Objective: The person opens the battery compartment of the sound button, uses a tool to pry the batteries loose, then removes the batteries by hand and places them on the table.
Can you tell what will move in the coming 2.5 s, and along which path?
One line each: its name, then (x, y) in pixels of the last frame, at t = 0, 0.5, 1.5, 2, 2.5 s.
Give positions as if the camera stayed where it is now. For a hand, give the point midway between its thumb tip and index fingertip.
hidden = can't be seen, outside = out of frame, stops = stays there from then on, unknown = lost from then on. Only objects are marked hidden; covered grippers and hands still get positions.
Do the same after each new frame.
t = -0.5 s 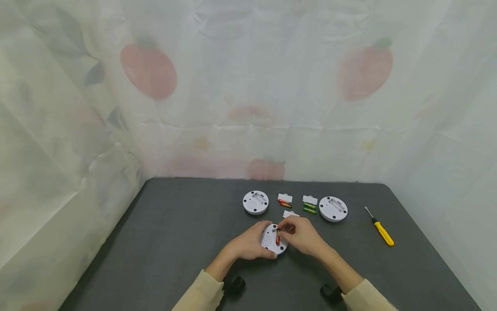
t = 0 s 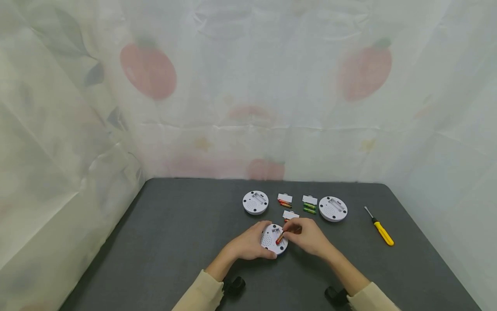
red and orange battery: (280, 238) (283, 238) (295, 229) stops
right hand: (278, 235) (283, 238) (296, 231) stops

